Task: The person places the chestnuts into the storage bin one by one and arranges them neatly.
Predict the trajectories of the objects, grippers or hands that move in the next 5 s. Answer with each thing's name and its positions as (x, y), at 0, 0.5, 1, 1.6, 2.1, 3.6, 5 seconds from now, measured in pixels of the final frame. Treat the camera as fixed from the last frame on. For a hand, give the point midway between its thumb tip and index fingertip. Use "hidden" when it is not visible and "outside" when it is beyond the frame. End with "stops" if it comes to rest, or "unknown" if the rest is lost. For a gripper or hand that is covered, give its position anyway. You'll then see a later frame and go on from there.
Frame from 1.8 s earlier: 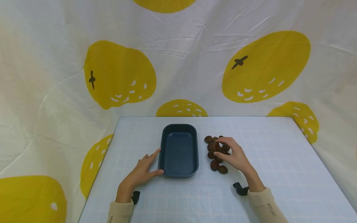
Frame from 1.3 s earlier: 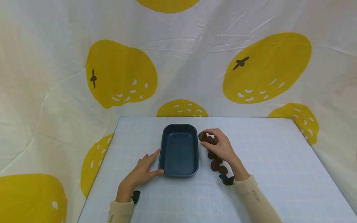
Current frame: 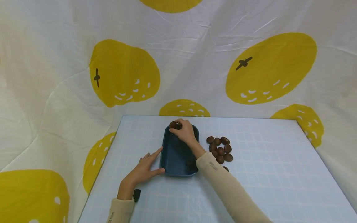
brown chestnut: (173, 125) (173, 131) (172, 134) stops
right hand: (171, 126) (170, 132) (171, 135) (175, 125) (186, 125) (231, 152) (229, 160)

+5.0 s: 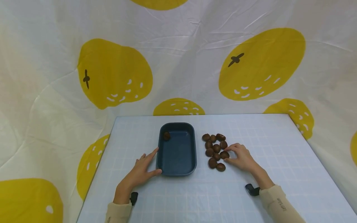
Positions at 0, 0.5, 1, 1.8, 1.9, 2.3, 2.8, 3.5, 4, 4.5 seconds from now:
brown chestnut: (224, 155) (225, 155) (224, 149) (206, 134) (203, 132) (190, 126) (174, 125) (167, 138) (167, 143) (167, 143)
right hand: (225, 157) (226, 157) (225, 151) (206, 136) (203, 134) (190, 128) (173, 126) (165, 139) (165, 145) (165, 145)

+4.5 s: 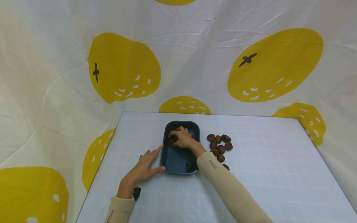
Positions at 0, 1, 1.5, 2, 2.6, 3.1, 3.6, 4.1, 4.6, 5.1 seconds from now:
right hand: (169, 142) (181, 126) (199, 129) (216, 132) (231, 139) (231, 146) stops

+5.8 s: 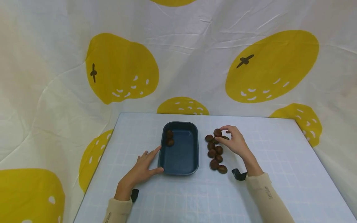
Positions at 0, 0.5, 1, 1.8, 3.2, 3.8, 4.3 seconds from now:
brown chestnut: (218, 133) (206, 127) (189, 124) (169, 133) (168, 147) stops
right hand: (218, 135) (207, 129) (188, 126) (169, 136) (168, 148) (177, 132) (202, 131)

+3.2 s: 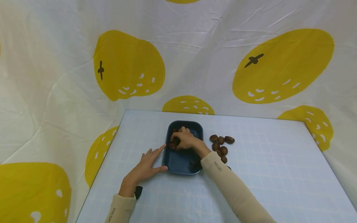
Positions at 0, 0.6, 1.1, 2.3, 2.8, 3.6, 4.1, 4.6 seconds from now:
brown chestnut: (229, 140) (229, 140) (229, 140) (229, 140) (230, 139) (229, 139) (225, 133) (205, 131)
right hand: (172, 147) (182, 131) (207, 131) (231, 141) (231, 141) (230, 140) (225, 135) (204, 132)

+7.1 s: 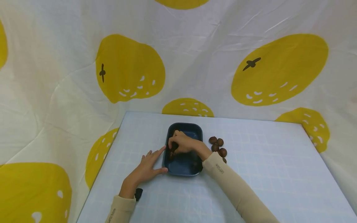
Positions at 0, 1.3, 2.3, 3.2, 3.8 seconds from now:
right hand: (171, 153) (223, 138) (227, 170) (226, 175) (227, 174)

